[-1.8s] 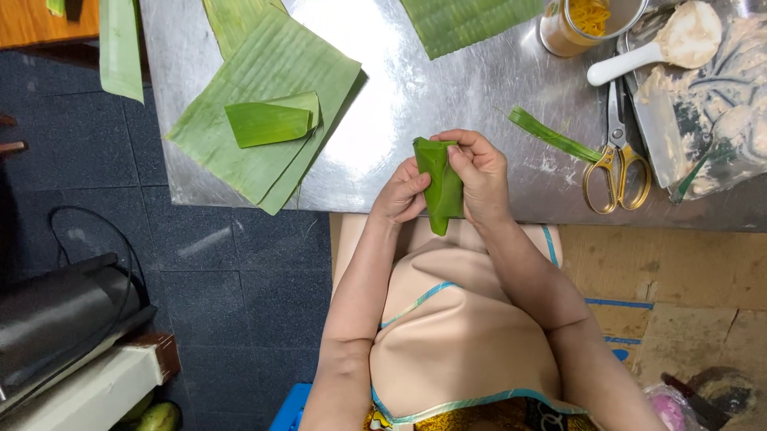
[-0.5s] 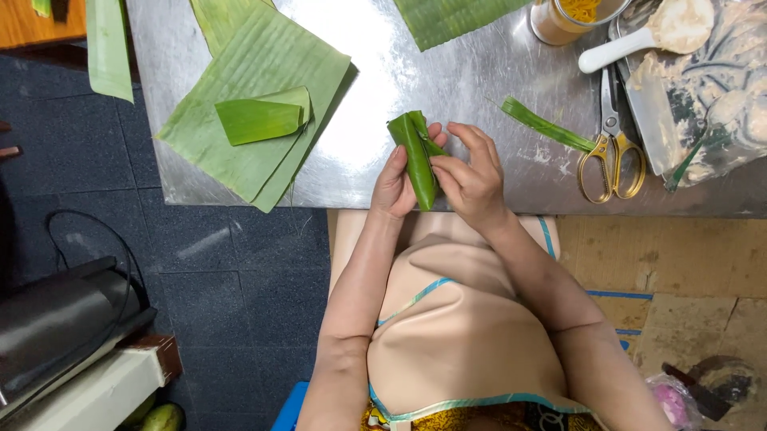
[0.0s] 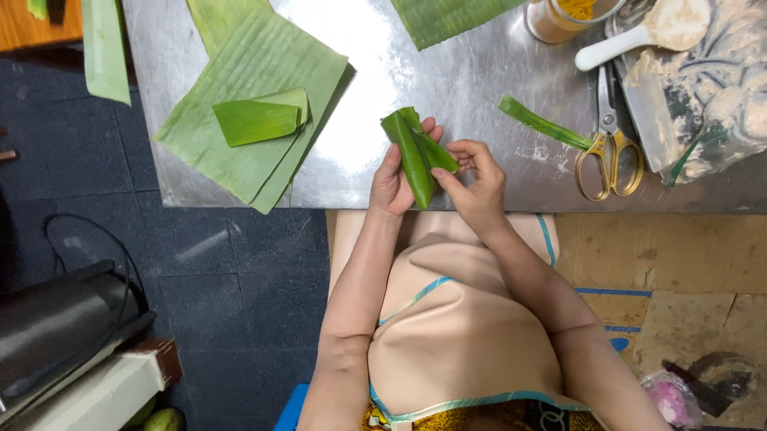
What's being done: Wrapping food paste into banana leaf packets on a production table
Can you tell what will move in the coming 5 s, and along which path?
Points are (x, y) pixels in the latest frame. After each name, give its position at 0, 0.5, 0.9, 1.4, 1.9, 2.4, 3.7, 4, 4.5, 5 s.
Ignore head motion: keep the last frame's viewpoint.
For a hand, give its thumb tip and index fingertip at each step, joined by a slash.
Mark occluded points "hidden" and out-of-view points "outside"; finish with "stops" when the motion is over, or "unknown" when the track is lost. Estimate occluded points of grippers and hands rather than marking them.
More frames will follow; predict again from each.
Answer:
folded banana leaf packet: (415, 153) (413, 151) (408, 143) (431, 146) (419, 149) (414, 146) (401, 152) (438, 142) (462, 158) (455, 168)
left hand: (398, 148)/(419, 123) (395, 143)/(416, 120) (401, 138)/(406, 118) (392, 146)/(377, 121) (409, 156)/(409, 129) (411, 156)/(404, 123) (409, 171)/(398, 118) (422, 164)/(414, 129) (455, 196)/(441, 163) (435, 173)/(442, 149)
right hand: (434, 168)/(453, 145) (455, 158)/(446, 148) (423, 178)/(435, 151) (452, 143)/(449, 129) (413, 102)/(410, 70) (399, 102)/(400, 63) (398, 129)/(399, 99) (467, 137)/(490, 104) (433, 167)/(444, 149) (438, 174)/(431, 147)

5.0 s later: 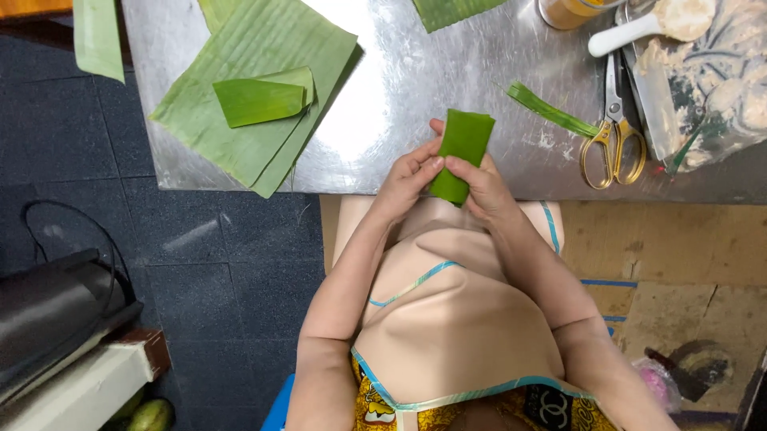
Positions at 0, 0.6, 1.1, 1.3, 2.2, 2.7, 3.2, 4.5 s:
folded banana leaf packet: (461, 153) (463, 171) (386, 156) (394, 162) (393, 151) (449, 106) (435, 119) (435, 171)
left hand: (441, 158)/(447, 134) (447, 167)/(461, 156) (382, 157)/(391, 138) (387, 161)/(396, 144) (386, 153)/(394, 127) (441, 110)/(456, 82) (426, 118)/(440, 96) (433, 170)/(445, 157)
right hand: (446, 158)/(437, 131) (446, 171)/(435, 150) (533, 43)/(526, 25) outside outside (526, 48)/(538, 49) (462, 118)/(464, 116) (459, 145)/(462, 146)

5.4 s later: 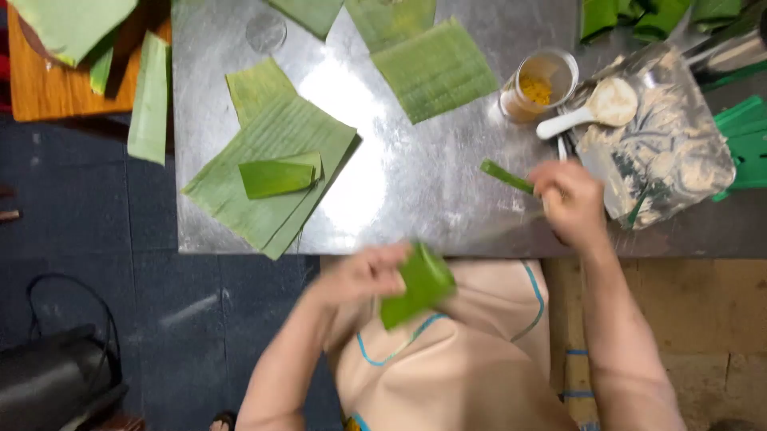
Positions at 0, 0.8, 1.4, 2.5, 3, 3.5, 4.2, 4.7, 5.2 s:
folded banana leaf packet: (417, 285) (407, 221) (412, 229) (436, 189) (478, 169) hidden hidden hidden hidden
narrow green leaf strip: (508, 177) (508, 177) (508, 177) (508, 177) (508, 177) (508, 177) (508, 177) (514, 176) (472, 173)
left hand: (401, 275)/(411, 262) (406, 221)/(414, 208) (413, 218)/(416, 204) (428, 195)/(412, 157) (395, 177)/(413, 162) (313, 234)/(309, 220) (286, 310)/(286, 297) (331, 273)/(333, 263) (335, 298)/(337, 296)
right hand: (546, 179)/(537, 191) (472, 227)/(454, 170) (422, 228)/(411, 192) (451, 197)/(454, 178) (470, 170)/(487, 150) unknown

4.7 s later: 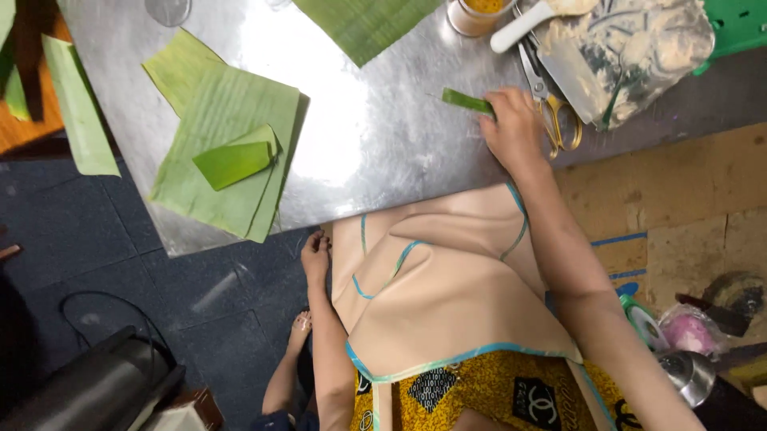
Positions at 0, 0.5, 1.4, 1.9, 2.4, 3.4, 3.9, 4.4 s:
narrow green leaf strip: (472, 103) (433, 107) (102, 21) (102, 21) (102, 21) hidden hidden hidden
large stacked banana leaf sheets: (230, 150) (230, 150) (230, 150) (230, 150) (230, 150) (230, 150) (280, 153) (238, 137)
small folded banana leaf piece: (235, 160) (235, 160) (235, 160) (235, 160) (235, 160) (235, 160) (282, 166) (261, 121)
left hand: (323, 240)/(322, 231) (334, 262)/(336, 259) (342, 272)/(352, 277) unknown
right hand: (480, 117)/(487, 100) (447, 113)/(448, 111) unknown

